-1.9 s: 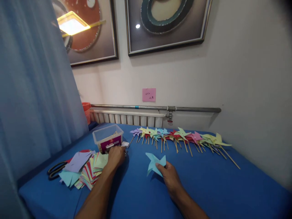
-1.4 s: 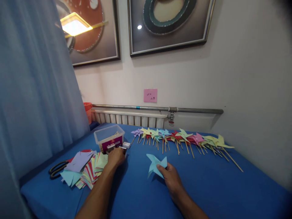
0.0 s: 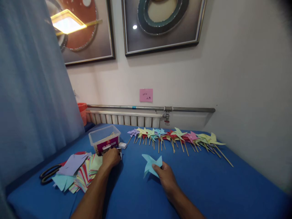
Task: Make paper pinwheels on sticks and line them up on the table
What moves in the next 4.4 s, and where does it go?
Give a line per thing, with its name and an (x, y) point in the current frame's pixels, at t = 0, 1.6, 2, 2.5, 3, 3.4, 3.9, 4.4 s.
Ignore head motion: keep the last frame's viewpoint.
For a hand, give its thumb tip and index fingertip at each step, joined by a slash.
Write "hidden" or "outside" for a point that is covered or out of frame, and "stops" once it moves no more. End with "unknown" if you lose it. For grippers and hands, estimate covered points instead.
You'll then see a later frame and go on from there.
small metal pin: hidden (138, 168) (139, 166) (141, 163) (142, 159) hidden hidden hidden
left hand: (118, 155)/(119, 157) (134, 166)/(138, 168) (137, 169)/(140, 171) (137, 167)/(139, 169) (143, 159)/(142, 161) (151, 165)/(151, 166) stops

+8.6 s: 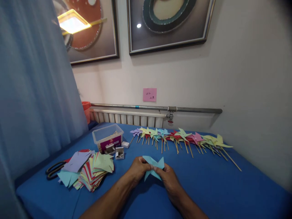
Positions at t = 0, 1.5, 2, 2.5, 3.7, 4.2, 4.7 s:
light blue paper pinwheel: (154, 167) (152, 168) (152, 167) (158, 163) (161, 161) stops
thin wooden stick: hidden hidden hidden (138, 142) (151, 165) stops
right hand: (152, 164)/(150, 163) (152, 166)/(152, 167) (152, 165)/(153, 167) (157, 161)/(157, 160) (159, 159)/(161, 158) stops

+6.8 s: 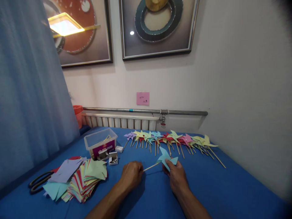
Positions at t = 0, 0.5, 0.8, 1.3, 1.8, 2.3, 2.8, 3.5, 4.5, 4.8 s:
light blue paper pinwheel: (167, 159) (163, 155) (151, 144) (146, 140) (141, 133) stops
light green pinwheel paper: (96, 169) (96, 169) (96, 169) (96, 169) (96, 169) (96, 169) (96, 169) (98, 168) (98, 165) (125, 154)
thin wooden stick: (151, 167) (149, 164) (142, 158) (140, 154) (137, 141) stops
small metal pin: hidden (163, 155) (151, 144) (146, 140) hidden hidden hidden hidden hidden hidden
left hand: (140, 171)/(143, 173) (138, 169)/(141, 171) (135, 165)/(137, 166) (134, 161)/(136, 162) (136, 147)/(137, 148) (143, 171)/(143, 172) (133, 175)/(134, 178) (95, 177)/(96, 180) (93, 165)/(96, 169) (121, 152)/(118, 156)
right hand: (163, 157)/(167, 157) (164, 155)/(166, 157) (160, 156)/(162, 165) (138, 180)/(139, 186) (138, 181)/(138, 185) (145, 168)/(145, 178) (143, 168)/(147, 179) (142, 169)/(146, 179) (142, 169)/(147, 179) (146, 163)/(145, 170)

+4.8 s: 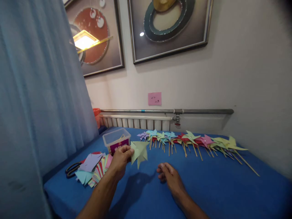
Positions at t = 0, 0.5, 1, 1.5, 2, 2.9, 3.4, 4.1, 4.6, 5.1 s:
light green pinwheel paper: (139, 151) (163, 163) (163, 164) (165, 166) (167, 165) (163, 167) (163, 165) (163, 166) (165, 170) (164, 171)
left hand: (135, 149)/(132, 153) (159, 158)/(155, 160) (156, 158)/(155, 159) (156, 163)/(162, 164) (160, 162)/(161, 160) (163, 165)/(158, 166) (163, 163)/(158, 165) (163, 163)/(157, 164) (163, 168)/(158, 167) (163, 168)/(158, 167)
right hand: (159, 162)/(159, 169) (170, 155)/(161, 157) (164, 160)/(161, 160) (165, 159)/(163, 161) (165, 162)/(165, 160) (163, 163)/(162, 162) (163, 162)/(161, 163) (163, 163)/(161, 162) (168, 158)/(166, 162) (163, 162)/(166, 163)

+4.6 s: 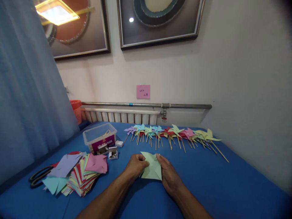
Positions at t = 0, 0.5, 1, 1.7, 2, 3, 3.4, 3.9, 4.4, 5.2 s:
light green pinwheel paper: (151, 165) (150, 166) (150, 166) (150, 165) (149, 164) (148, 162) (149, 163) (149, 165) (143, 157) (146, 157)
left hand: (149, 163)/(144, 163) (150, 163)/(145, 163) (151, 163)/(144, 162) (151, 160)/(144, 161) (150, 160)/(144, 161) (149, 160)/(144, 160) (150, 160)/(146, 161) (151, 161)/(146, 162) (143, 154)/(138, 154) (147, 157)/(144, 157)
right hand: (155, 153)/(153, 158) (150, 157)/(152, 158) (151, 157)/(152, 158) (151, 158)/(152, 156) (149, 159)/(152, 155) (149, 160)/(150, 157) (149, 159)/(151, 157) (149, 160)/(151, 157) (146, 168)/(149, 152) (149, 161)/(150, 167)

